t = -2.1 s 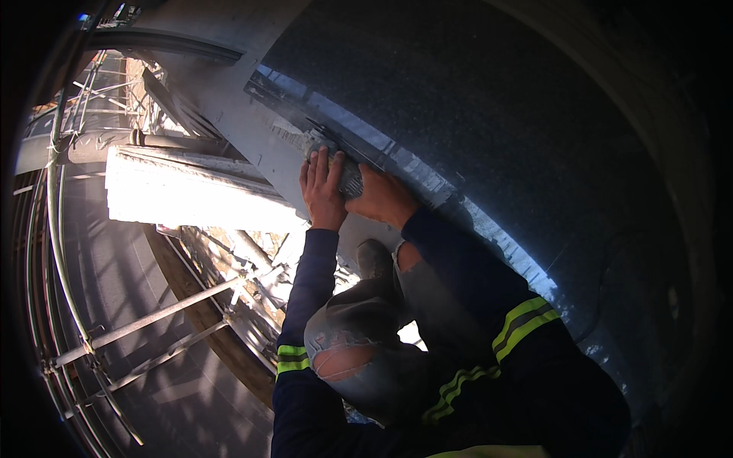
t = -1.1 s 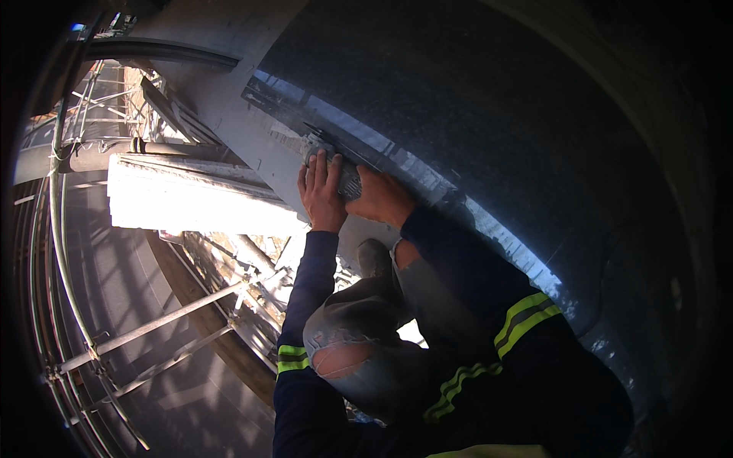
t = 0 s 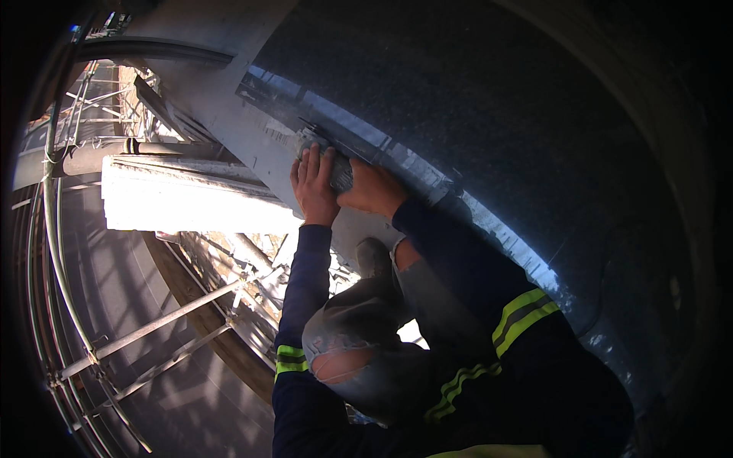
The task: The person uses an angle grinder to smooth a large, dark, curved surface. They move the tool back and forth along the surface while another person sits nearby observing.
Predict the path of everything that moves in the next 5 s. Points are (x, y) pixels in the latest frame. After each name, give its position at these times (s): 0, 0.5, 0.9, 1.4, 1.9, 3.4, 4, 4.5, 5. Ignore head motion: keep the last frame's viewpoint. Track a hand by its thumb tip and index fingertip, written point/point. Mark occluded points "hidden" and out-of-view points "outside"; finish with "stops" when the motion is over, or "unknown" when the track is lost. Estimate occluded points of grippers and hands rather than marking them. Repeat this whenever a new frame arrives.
gray angle grinder: (326, 160) (333, 167) (337, 169) (335, 167) (332, 163) (260, 217) (271, 212) (274, 242) (278, 306)
left hand: (327, 178)/(331, 148) (332, 186)/(338, 154) (336, 186)/(342, 156) (335, 185)/(339, 156) (337, 182)/(336, 151) (237, 196)/(267, 179) (264, 192)/(273, 196) (266, 222)/(281, 220) (278, 311)/(296, 294)
right hand: (345, 199)/(354, 166) (353, 209)/(363, 172) (358, 212)/(369, 175) (354, 211)/(365, 173) (355, 205)/(364, 163) (324, 281)/(306, 206) (408, 248)/(418, 196) (558, 278)/(580, 266) (556, 272)/(576, 258)

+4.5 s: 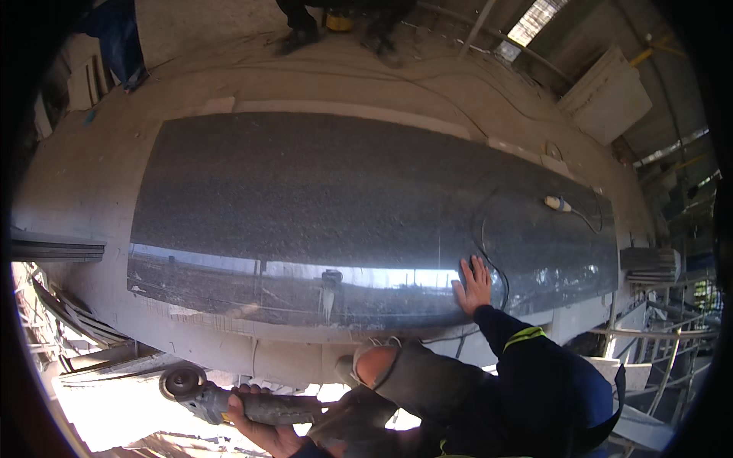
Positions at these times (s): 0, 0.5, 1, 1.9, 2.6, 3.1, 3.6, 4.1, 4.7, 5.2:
gray angle grinder: (244, 406) (284, 446) (292, 443) (289, 439) (286, 395) (286, 399) (287, 403) stops
left hand: (229, 396)/(236, 388) (287, 449)/(287, 431) (271, 446)/(275, 439) (265, 443)/(264, 434) (264, 391)/(264, 382) (260, 397)/(263, 387) (259, 399)/(263, 390) (264, 404)/(266, 395) stops
right hand: (456, 285)/(466, 263) (451, 282)/(459, 261) (441, 284)/(447, 263) (438, 287)/(442, 265) (443, 290)/(437, 266) (634, 380)/(621, 399) (618, 389)/(605, 397) (579, 395)/(563, 409) (406, 421)/(361, 382) (475, 344)/(437, 280)

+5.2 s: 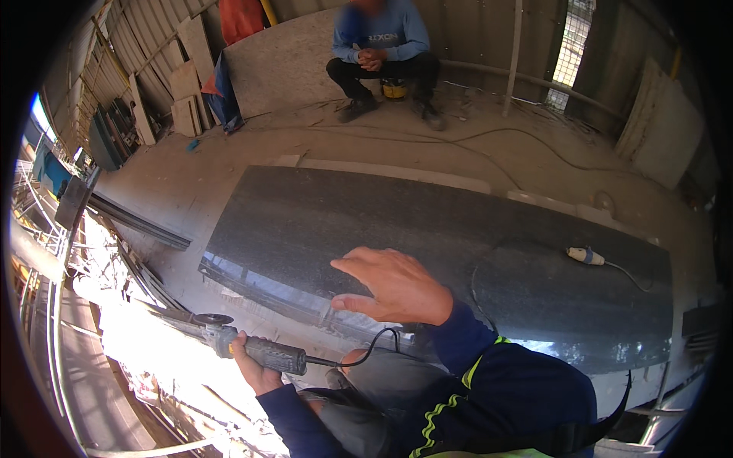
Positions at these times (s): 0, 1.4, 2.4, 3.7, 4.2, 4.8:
gray angle grinder: (253, 348) (254, 352) (253, 356) (254, 366) (256, 355) (264, 349)
left hand: (239, 334)/(243, 337) (241, 336)/(245, 339) (238, 339)/(242, 345) (233, 349)/(241, 351) (237, 340)/(245, 339) (250, 335)/(255, 334)
right hand: (336, 320)/(328, 270) (372, 249)/(371, 238) (475, 264)/(432, 245) (197, 351)/(170, 316) (223, 337)/(200, 310) (315, 325)/(282, 286)

